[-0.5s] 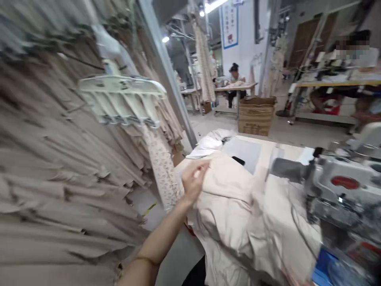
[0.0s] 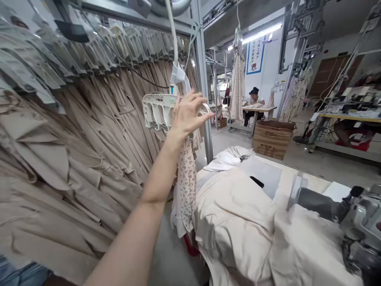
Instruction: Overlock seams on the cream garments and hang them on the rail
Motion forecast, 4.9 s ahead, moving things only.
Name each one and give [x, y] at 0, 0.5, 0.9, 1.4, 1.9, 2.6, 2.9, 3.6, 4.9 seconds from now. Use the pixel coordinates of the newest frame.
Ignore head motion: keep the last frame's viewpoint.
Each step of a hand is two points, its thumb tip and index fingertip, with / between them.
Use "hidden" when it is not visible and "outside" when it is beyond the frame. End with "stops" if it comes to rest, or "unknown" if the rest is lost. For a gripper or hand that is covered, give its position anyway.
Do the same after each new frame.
small white label: hidden outside outside outside outside outside outside [348, 272] hidden
left hand: [212, 109]/[203, 100] outside outside outside outside outside outside [344, 266]/[333, 251] [274, 265]/[272, 252]

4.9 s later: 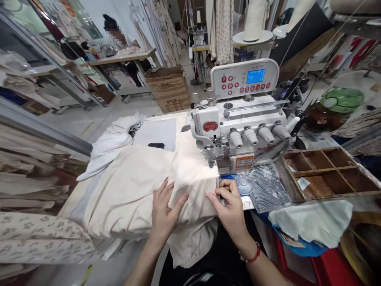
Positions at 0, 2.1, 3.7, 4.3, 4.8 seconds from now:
cream garment with ruffled cuffs: [158, 187] [169, 188] [175, 189] [170, 186] [179, 196]
right hand: [209, 192]/[211, 198] [213, 192]/[221, 212] [213, 229]/[211, 244] [216, 215]/[212, 228] [216, 220]/[211, 226]

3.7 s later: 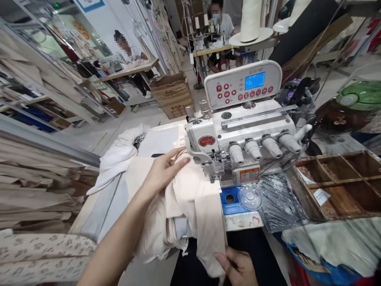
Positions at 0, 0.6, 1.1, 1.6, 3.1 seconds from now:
cream garment with ruffled cuffs: [179, 203] [173, 200] [181, 211] [177, 195] [162, 197]
left hand: [191, 161]/[187, 151] [185, 127]/[178, 109] [195, 163]/[198, 155] [187, 137]/[191, 136] [199, 152]/[200, 159]
right hand: [217, 254]/[216, 270] [219, 239]/[216, 252] [219, 246]/[214, 251] [213, 205]/[212, 216] [219, 194]/[211, 184]

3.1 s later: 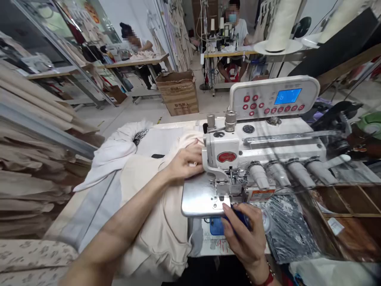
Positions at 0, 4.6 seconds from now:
left hand: [210, 165]/[209, 172] [114, 214]/[107, 212]
right hand: [229, 218]/[222, 207] [202, 237]/[214, 238]

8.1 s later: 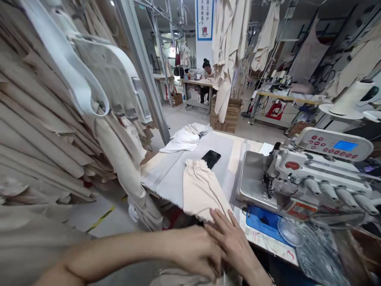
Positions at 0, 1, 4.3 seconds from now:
cream garment with ruffled cuffs: [204, 203] [206, 204] [253, 219]
right hand: [208, 238]/[203, 222] [221, 190]/[217, 189] [263, 230]/[258, 233]

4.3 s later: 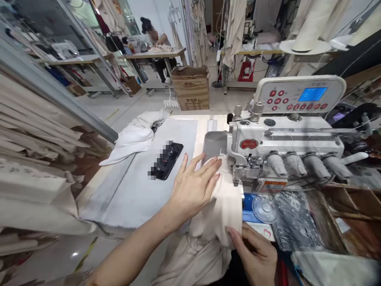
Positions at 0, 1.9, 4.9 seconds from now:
cream garment with ruffled cuffs: [214, 222] [215, 203] [176, 199]
left hand: [215, 175]/[221, 162] [184, 163]/[184, 158] [163, 142]/[157, 121]
right hand: [229, 230]/[224, 235] [237, 221]/[232, 231] [225, 225]/[226, 245]

